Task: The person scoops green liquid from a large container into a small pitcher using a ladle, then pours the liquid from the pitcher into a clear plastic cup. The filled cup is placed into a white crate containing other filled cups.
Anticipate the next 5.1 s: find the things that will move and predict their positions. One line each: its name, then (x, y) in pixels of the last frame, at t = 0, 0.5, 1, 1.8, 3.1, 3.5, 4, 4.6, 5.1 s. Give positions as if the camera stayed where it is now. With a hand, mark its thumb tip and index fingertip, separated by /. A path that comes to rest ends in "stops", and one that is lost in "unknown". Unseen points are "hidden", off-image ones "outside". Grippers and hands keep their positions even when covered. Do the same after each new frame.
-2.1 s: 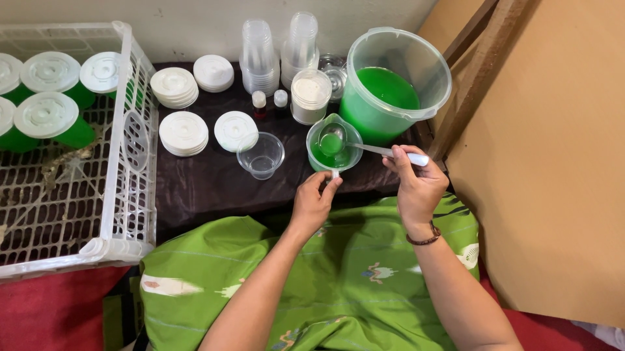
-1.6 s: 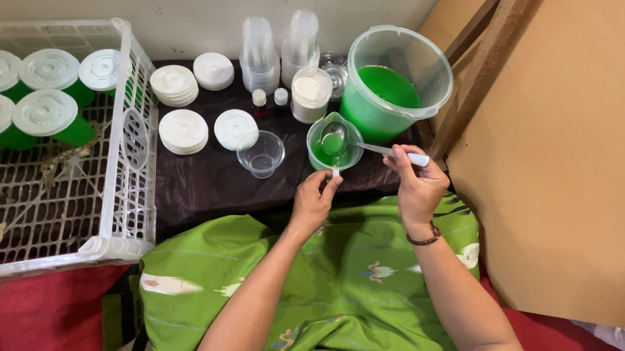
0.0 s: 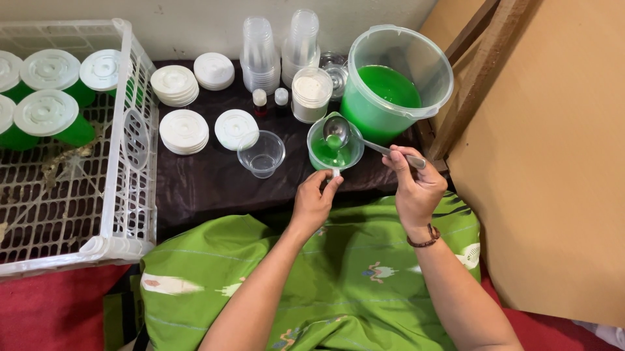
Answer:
metal ladle: (373, 146) (372, 147) (366, 151) (404, 127) (425, 68) (431, 70) (425, 75) (432, 77) (463, 51)
right hand: (395, 152)/(396, 151) (390, 155)/(392, 153) (380, 160)/(381, 159) (454, 116)/(452, 116) (453, 51)/(447, 54) (468, 52)/(460, 55) (459, 59)/(453, 64) (468, 60)/(461, 65) (509, 28)/(502, 39)

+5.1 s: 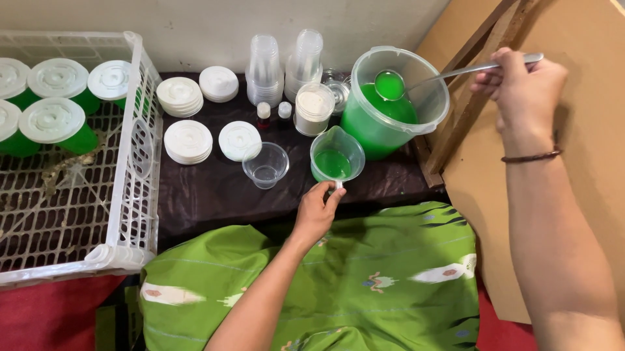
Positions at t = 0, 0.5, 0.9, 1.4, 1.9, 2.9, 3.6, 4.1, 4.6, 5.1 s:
metal ladle: (454, 73) (432, 83) (409, 114) (394, 137) (385, 148) stops
right hand: (496, 54)/(491, 64) (475, 59)/(469, 67) (448, 94)/(441, 100) (430, 125)/(424, 126) (418, 137)/(414, 138) (413, 142)/(410, 142) stops

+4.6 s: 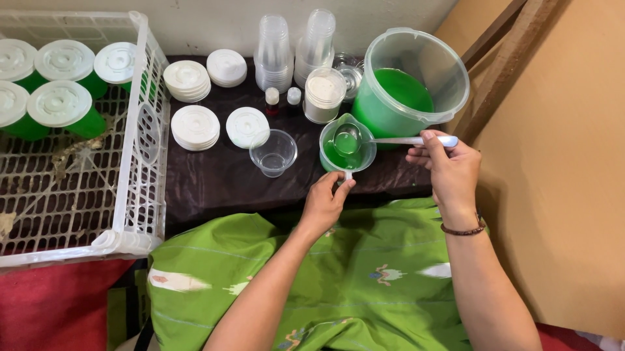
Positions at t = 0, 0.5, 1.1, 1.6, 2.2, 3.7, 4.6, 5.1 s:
right hand: (429, 133)/(424, 132) (428, 134)/(424, 133) (429, 135)/(425, 133) (429, 136)/(424, 135) (428, 140)/(424, 137) (428, 141)/(426, 138) (428, 145)/(425, 140) (427, 147)/(424, 142)

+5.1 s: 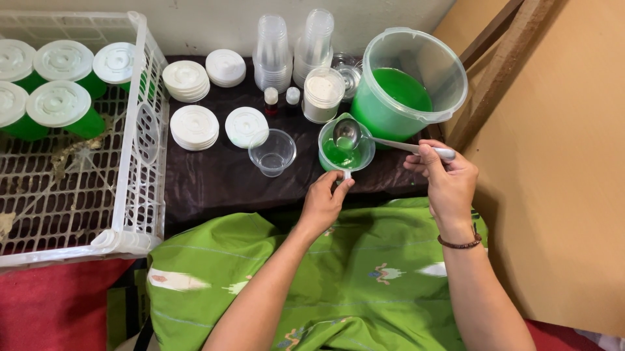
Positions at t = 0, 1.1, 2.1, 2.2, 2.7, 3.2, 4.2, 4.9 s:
metal ladle: (393, 143) (393, 146) (389, 149) (388, 149) (389, 151) (429, 123) (435, 79) (439, 79)
right hand: (426, 147)/(423, 141) (425, 153)/(422, 146) (414, 161)/(413, 155) (411, 163)/(411, 157) (411, 166)/(410, 159) (483, 115)/(474, 117) (465, 70)/(460, 67) (478, 63)/(473, 63)

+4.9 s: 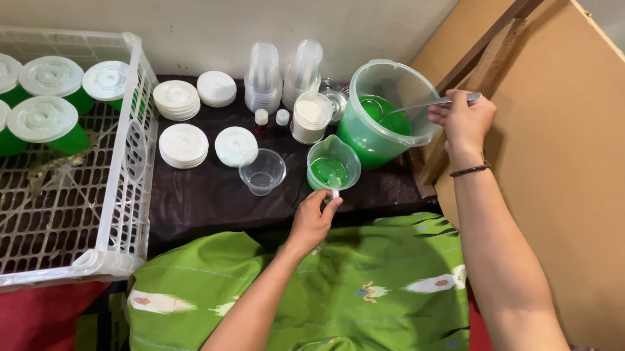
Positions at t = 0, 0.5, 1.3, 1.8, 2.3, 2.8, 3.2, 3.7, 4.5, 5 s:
metal ladle: (418, 106) (419, 105) (428, 101) (451, 91) (396, 138) (385, 163) (384, 167) stops
left hand: (340, 199)/(336, 199) (338, 198)/(336, 201) (339, 199)/(337, 199) (337, 195)/(337, 200) (337, 196)/(338, 197) (339, 197)/(336, 198) (338, 198)/(336, 197) (338, 198)/(335, 197) (337, 198)/(334, 196) (326, 197)/(320, 193)
right hand: (452, 94)/(447, 93) (455, 90)/(447, 93) (468, 88)/(464, 89) (501, 72)/(494, 75) (434, 121)/(429, 123) (419, 153)/(416, 153) (417, 160)/(414, 158) (416, 160)/(412, 157) (416, 162)/(410, 158) (413, 162)/(407, 158)

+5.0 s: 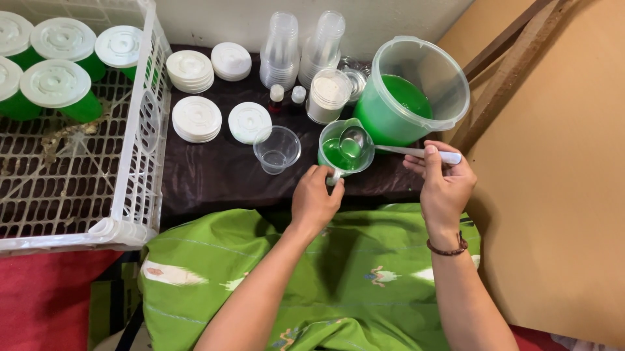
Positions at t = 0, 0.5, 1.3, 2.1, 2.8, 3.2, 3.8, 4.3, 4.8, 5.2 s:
metal ladle: (398, 149) (396, 149) (397, 148) (399, 146) (401, 146) (396, 148) (421, 137) (472, 79) (438, 86) (433, 90)
left hand: (340, 180)/(333, 176) (331, 175)/(327, 171) (333, 175)/(325, 173) (338, 173)/(326, 176) (332, 169)/(330, 171) stops
right hand: (435, 147)/(427, 143) (431, 147)/(424, 141) (430, 146)/(422, 140) (427, 146)/(420, 139) (425, 150)/(417, 145) (416, 152)/(410, 148) (473, 133)/(466, 129) (512, 72)/(512, 76) (465, 81)/(460, 77) (462, 79)/(455, 77)

